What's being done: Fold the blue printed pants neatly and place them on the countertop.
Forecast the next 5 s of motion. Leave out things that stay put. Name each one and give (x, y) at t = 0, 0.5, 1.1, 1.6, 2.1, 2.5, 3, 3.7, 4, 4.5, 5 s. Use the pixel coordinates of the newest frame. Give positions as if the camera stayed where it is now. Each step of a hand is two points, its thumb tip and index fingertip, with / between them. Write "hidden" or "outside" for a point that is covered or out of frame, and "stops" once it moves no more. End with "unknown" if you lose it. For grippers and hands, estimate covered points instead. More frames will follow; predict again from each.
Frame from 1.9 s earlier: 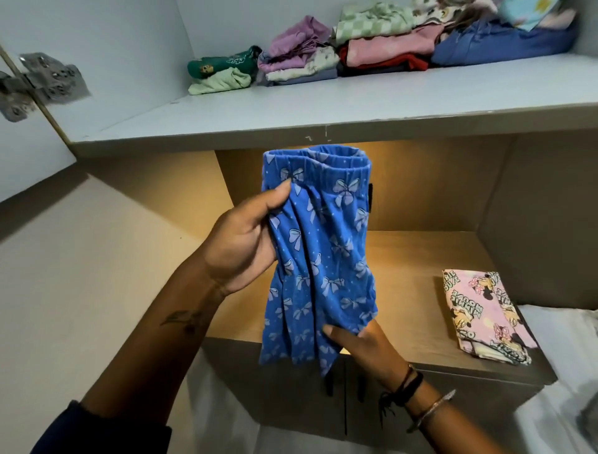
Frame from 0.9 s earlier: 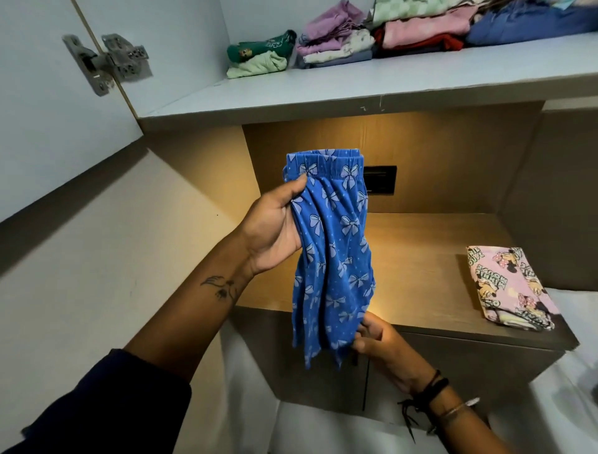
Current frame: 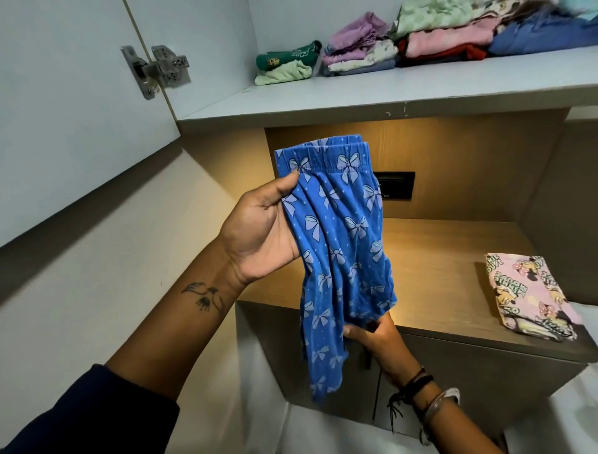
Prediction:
blue bow-print pants: (338, 257) (349, 270) (366, 285) (369, 282) (396, 281) (405, 286) (400, 282) (417, 299) (422, 300) (451, 284) (524, 284)
left hand: (302, 178)/(347, 179) (276, 222)/(299, 212) (316, 294)/(312, 297) (308, 273)/(301, 275) (398, 278)/(390, 276) (366, 270)/(358, 275) (407, 240)/(387, 252) (420, 286)/(408, 291) (420, 293)/(422, 291) (450, 270)/(455, 271) (522, 267)/(494, 257)
right hand: (342, 330)/(353, 295) (410, 299)/(406, 297) (406, 284)/(406, 263) (380, 309)/(387, 284) (437, 292)/(433, 285) (348, 290)/(367, 279) (398, 283)/(396, 278) (431, 305)/(428, 305) (439, 315)/(443, 313) (455, 278)/(453, 277) (548, 284)/(568, 268)

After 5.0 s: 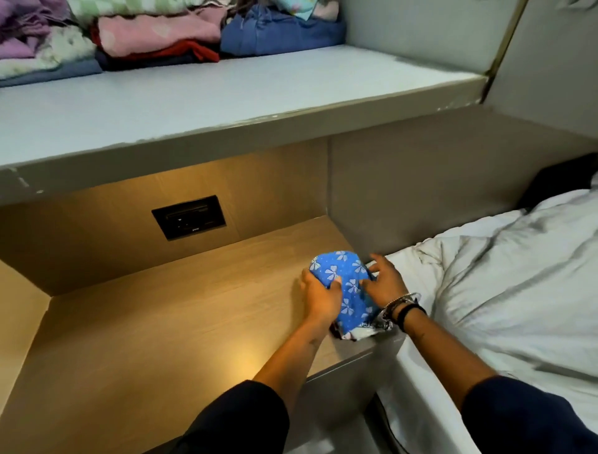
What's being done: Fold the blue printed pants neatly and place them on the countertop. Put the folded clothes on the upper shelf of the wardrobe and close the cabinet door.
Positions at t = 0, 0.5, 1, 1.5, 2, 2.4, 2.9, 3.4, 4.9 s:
blue bow-print pants: (346, 288) (348, 290) (336, 340) hidden outside outside hidden hidden hidden
folded pink cartoon-print garment: (360, 330) (361, 332) (358, 403) hidden (321, 35) (323, 57) hidden hidden hidden
left hand: (338, 278)/(315, 270) (340, 277)/(339, 287) (333, 331)/(333, 328) unknown
right hand: (361, 282)/(370, 258) (357, 280)/(365, 279) (340, 343)/(334, 332) unknown

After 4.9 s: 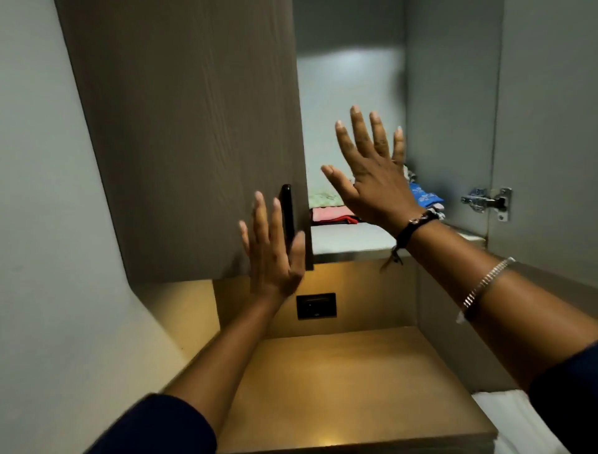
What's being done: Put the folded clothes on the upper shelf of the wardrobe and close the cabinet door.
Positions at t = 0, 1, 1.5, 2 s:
gray-brown wooden cabinet door: (196, 136) (181, 100) stops
gray-brown wooden cabinet door: (551, 140) outside (418, 97) (412, 105)
left hand: (301, 229)/(277, 196) outside (367, 138)/(339, 59) (335, 153)/(308, 108)
right hand: (327, 166)/(340, 121) outside (350, 218)/(379, 174) (319, 212)/(339, 181)

